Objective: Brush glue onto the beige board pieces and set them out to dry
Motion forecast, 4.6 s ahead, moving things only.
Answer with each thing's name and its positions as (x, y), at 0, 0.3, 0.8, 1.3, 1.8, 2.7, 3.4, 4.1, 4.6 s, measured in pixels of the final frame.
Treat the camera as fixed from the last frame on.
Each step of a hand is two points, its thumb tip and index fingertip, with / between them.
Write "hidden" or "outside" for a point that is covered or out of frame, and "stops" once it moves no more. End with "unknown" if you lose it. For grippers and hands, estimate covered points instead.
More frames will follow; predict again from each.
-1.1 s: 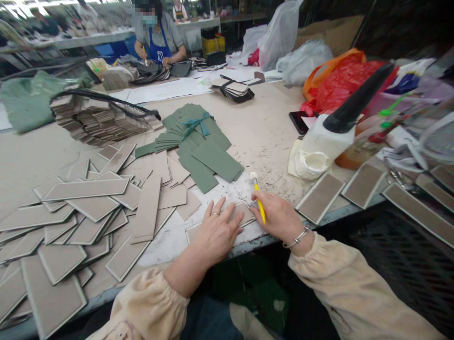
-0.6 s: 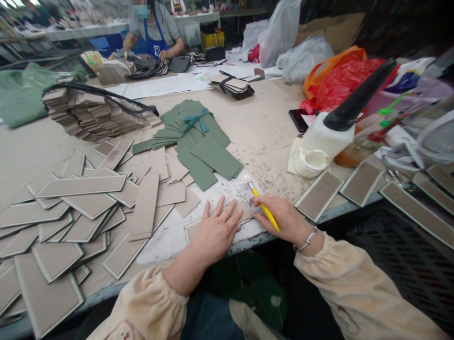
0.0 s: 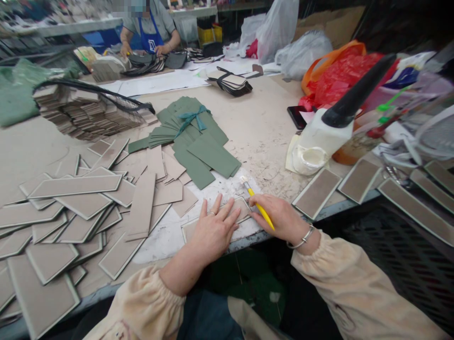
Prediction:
yellow-handled glue brush: (260, 206) (260, 206) (257, 207) (253, 212) (254, 208) (249, 212) (246, 229) (268, 204) (258, 200)
left hand: (237, 225)/(241, 210) (237, 225)/(241, 211) (235, 227)/(247, 214) (234, 227)/(247, 211) (235, 229)/(248, 211) (206, 257)/(204, 229) (203, 253)/(205, 228) (193, 234)/(186, 219) (194, 234)/(186, 219)
right hand: (255, 213)/(251, 208) (255, 213)/(250, 208) (252, 213)/(249, 206) (252, 214)/(245, 213) (253, 213)/(244, 210) (250, 219)/(241, 215) (238, 240)/(238, 232) (258, 209)/(259, 206) (249, 209)/(251, 202)

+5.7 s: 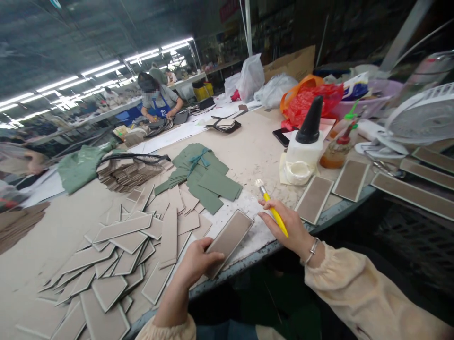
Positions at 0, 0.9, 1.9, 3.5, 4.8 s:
yellow-handled glue brush: (272, 209) (229, 200) (233, 200) (241, 200) (254, 193)
beige panel with pale green border: (228, 243) (206, 240) (211, 243) (217, 242) (121, 221)
left hand: (224, 254)/(221, 252) (215, 240)/(221, 236) (218, 237)/(226, 235) (220, 239)/(230, 243) (130, 228)/(125, 232)
right hand: (263, 216)/(264, 211) (217, 204)/(224, 206) (223, 202)/(230, 202) (229, 208)/(236, 201) (242, 198)/(247, 192)

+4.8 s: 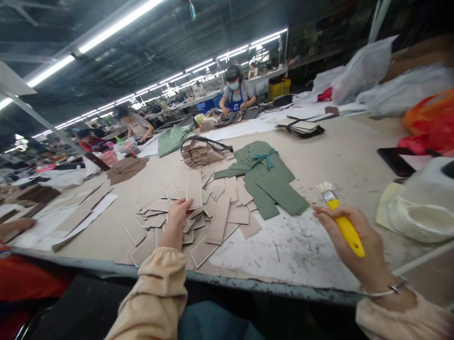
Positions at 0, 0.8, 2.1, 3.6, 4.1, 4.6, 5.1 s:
yellow-handled glue brush: (342, 220) (341, 223) (375, 234) (317, 242) (321, 244) (291, 253) (338, 239)
beige panel with pale green border: (194, 190) (185, 193) stops
green strip with pale underside: (262, 198) (266, 196) (279, 240) (281, 250) stops
left hand: (196, 198)/(192, 199) (282, 219)/(267, 201) (251, 234)/(250, 233) (257, 269)/(258, 274) stops
right hand: (321, 219)/(329, 215) (325, 222)/(326, 218) (362, 225)/(341, 218) (305, 236)/(304, 243) (308, 237)/(309, 244) (281, 248)/(283, 255) (328, 235)/(327, 243)

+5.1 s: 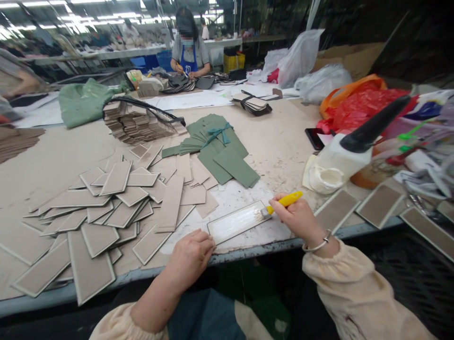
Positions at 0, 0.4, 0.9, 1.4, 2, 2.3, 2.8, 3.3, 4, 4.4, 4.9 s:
yellow-handled glue brush: (280, 203) (290, 198) (282, 202) (285, 201) (289, 199) (285, 203) (284, 200) (280, 202) (272, 204) (271, 203) (264, 201)
green strip with pale underside: (238, 222) (239, 222) (237, 223) (236, 226) (236, 231) (236, 231) (236, 231) (236, 231) (236, 231) (236, 231) hidden
plain beige board strip: (170, 203) (170, 203) (170, 203) (170, 203) (170, 197) (168, 197) (173, 200) (240, 223) (237, 223) stops
left hand: (213, 245)/(215, 251) (213, 245)/(214, 251) (213, 244)/(215, 251) (213, 246)/(212, 254) (182, 210)/(172, 198) (172, 207)/(163, 197) (178, 208)/(170, 193) (217, 240)/(219, 222) (206, 239)/(210, 240) (204, 238)/(209, 241) unknown
right hand: (273, 201)/(272, 208) (279, 195)/(279, 202) (277, 199)/(276, 207) unknown

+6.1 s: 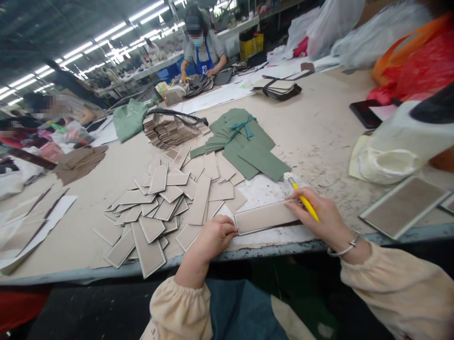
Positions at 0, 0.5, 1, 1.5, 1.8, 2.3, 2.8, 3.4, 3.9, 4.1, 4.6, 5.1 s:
yellow-handled glue brush: (302, 198) (302, 197) (301, 197) (300, 197) (300, 196) (299, 197) (297, 197) (301, 196) (309, 193) (300, 198) (292, 206) (305, 202)
right hand: (291, 203)/(292, 199) (291, 203)/(292, 198) (290, 203)/(291, 199) (290, 204)/(291, 200) (290, 203)/(290, 199) (289, 203)/(289, 200) (289, 204)/(288, 200) (293, 202)/(292, 196) (298, 203)/(298, 195) (289, 209)/(290, 200) (288, 212)/(283, 208) (309, 217)/(298, 207)

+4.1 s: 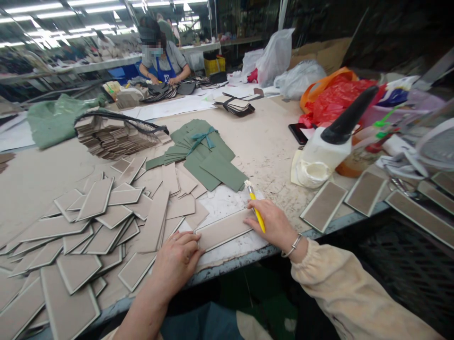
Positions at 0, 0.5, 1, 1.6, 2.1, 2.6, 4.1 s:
yellow-handled glue brush: (255, 207) (249, 216) (259, 210) (258, 208) (258, 208) (234, 238) (223, 242)
left hand: (201, 249)/(200, 254) (201, 248)/(201, 253) (201, 248)/(199, 251) (201, 247)/(199, 250) (202, 247)/(200, 250) (202, 248)/(201, 249) (205, 249)/(208, 240)
right hand: (247, 218)/(248, 210) (246, 222)/(241, 219) (264, 224)/(254, 216) (261, 222)/(253, 214) (260, 221)/(253, 215) (233, 251)/(227, 244) (217, 270)/(218, 244)

